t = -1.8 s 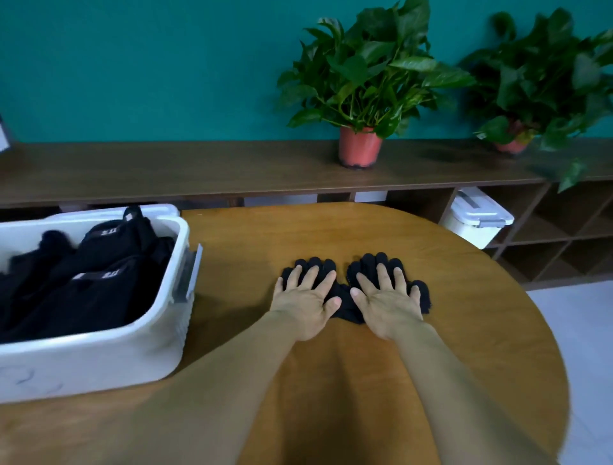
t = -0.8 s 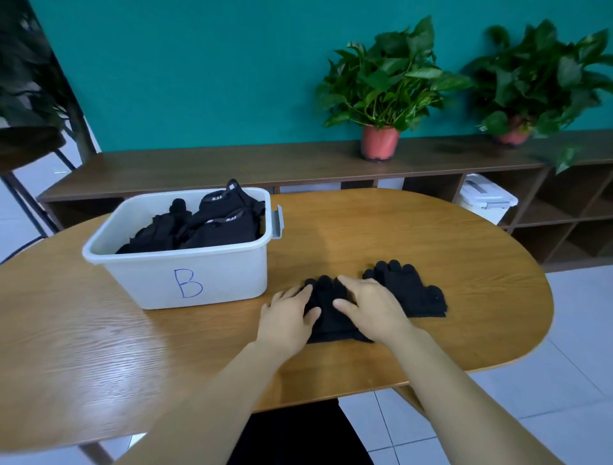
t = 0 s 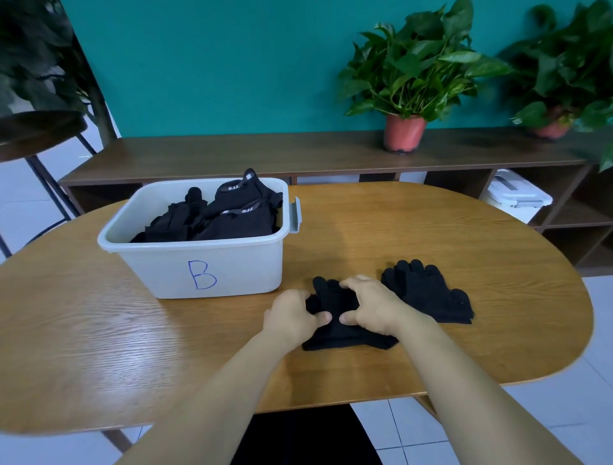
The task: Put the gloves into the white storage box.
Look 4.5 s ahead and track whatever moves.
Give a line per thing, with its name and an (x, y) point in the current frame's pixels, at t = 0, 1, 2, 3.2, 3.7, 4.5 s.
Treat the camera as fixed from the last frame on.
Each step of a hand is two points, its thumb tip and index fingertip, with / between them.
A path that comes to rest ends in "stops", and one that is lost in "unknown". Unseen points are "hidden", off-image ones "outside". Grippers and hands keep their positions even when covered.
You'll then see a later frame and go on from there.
black gloves: (338, 315) (345, 297) (170, 216) (167, 222) stops
left hand: (331, 315)/(320, 313) (336, 292)/(329, 274) (143, 199)/(149, 191) (140, 242)/(163, 219) (131, 243)/(164, 208) (347, 228)/(357, 201)
right hand: (338, 316)/(340, 279) (350, 301)/(348, 282) (163, 210)/(166, 202) (174, 244)/(172, 218) (182, 236)/(182, 206) (371, 242)/(377, 212)

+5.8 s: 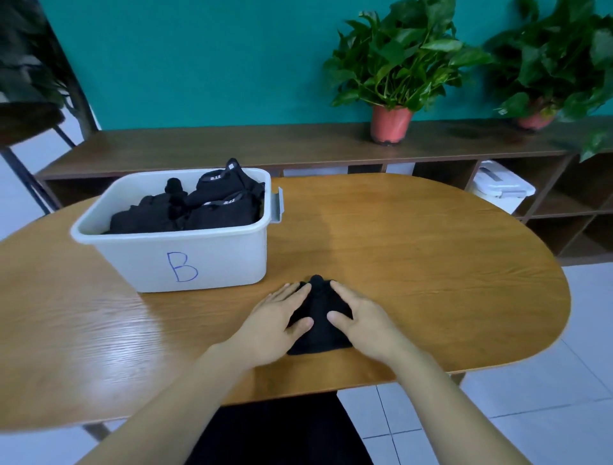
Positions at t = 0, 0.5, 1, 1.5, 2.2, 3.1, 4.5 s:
black gloves: (319, 318) (322, 319) (324, 317) (364, 284) (212, 105) (152, 199) (139, 202)
left hand: (311, 315)/(308, 278) (310, 309)/(300, 302) (319, 308)/(309, 302) (352, 268)/(348, 261) (185, 86)/(188, 85) (143, 182)/(137, 162) (139, 189)/(161, 179)
right hand: (329, 310)/(330, 275) (325, 322)/(323, 276) (328, 318)/(321, 284) (369, 285)/(365, 250) (210, 98)/(206, 74) (160, 194)/(160, 178) (163, 194)/(165, 178)

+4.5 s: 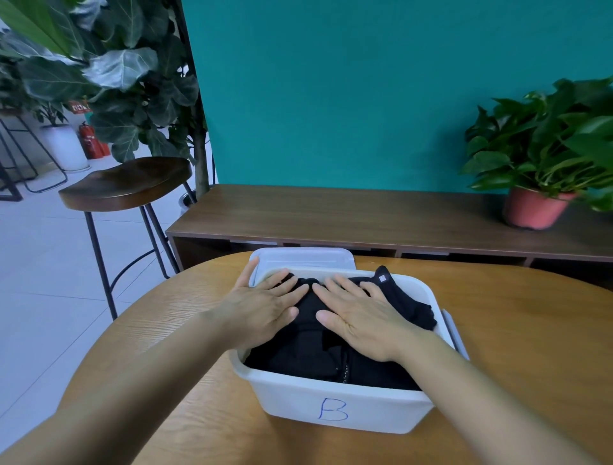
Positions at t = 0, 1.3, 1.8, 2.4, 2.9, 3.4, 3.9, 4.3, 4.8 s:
white storage box marked B: (340, 369) (340, 369) (340, 369) (443, 373) (510, 360) stops
white box lid with grey handle: (303, 258) (303, 258) (303, 258) (303, 258) (303, 258) (303, 258) (303, 258) (297, 273) (296, 276)
left hand: (301, 305)/(308, 278) (347, 321)/(358, 298) (309, 349)/(295, 288) (451, 368)/(404, 295) (535, 358)/(481, 296) (399, 343)/(365, 282) (282, 316)/(259, 267) (282, 307)/(259, 258) (282, 314)/(256, 258)
right hand: (321, 309)/(315, 280) (352, 323)/(369, 294) (391, 343)/(402, 307) (529, 353)/(528, 318) outside/(610, 323) (509, 312)/(515, 276) (325, 288)/(341, 257) (310, 309)/(342, 259) (312, 312)/(339, 261)

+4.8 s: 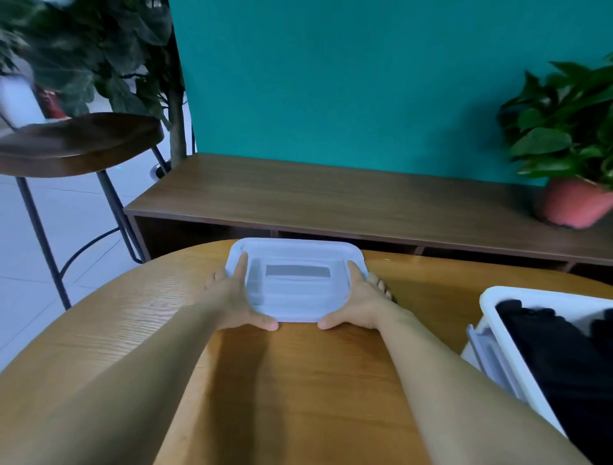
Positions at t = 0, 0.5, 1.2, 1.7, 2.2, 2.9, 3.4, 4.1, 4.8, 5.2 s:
white box lid with grey handle: (297, 277) (277, 256) outside outside outside outside outside stops
left hand: (277, 329)/(244, 250) (256, 347)/(198, 249) outside/(572, 374) outside/(570, 400) outside/(612, 312) outside outside outside outside/(527, 316) outside/(568, 310)
right hand: (318, 326)/(351, 258) (316, 325)/(352, 229) outside outside outside outside outside outside outside/(592, 329) outside/(587, 327)

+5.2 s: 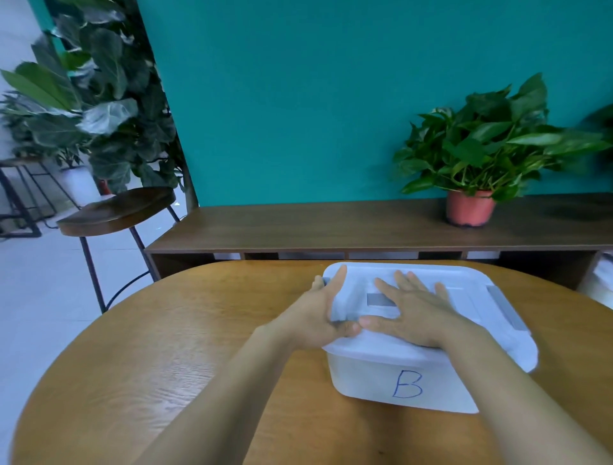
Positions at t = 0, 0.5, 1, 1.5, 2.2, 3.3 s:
white storage box marked B: (419, 369) (419, 369) (416, 377) (367, 342) (277, 273) (291, 265)
white box lid with grey handle: (420, 309) (420, 309) (414, 314) (366, 282) (280, 238) (294, 231)
left hand: (362, 327)/(342, 265) (371, 331)/(341, 286) (394, 364)/(347, 282) (338, 336)/(312, 257) (252, 261)/(251, 234) (277, 249)/(282, 230)
right hand: (359, 319)/(374, 277) (389, 328)/(404, 284) (452, 348)/(480, 289) (396, 320)/(430, 251) (296, 252)/(327, 228) (294, 251)/(312, 230)

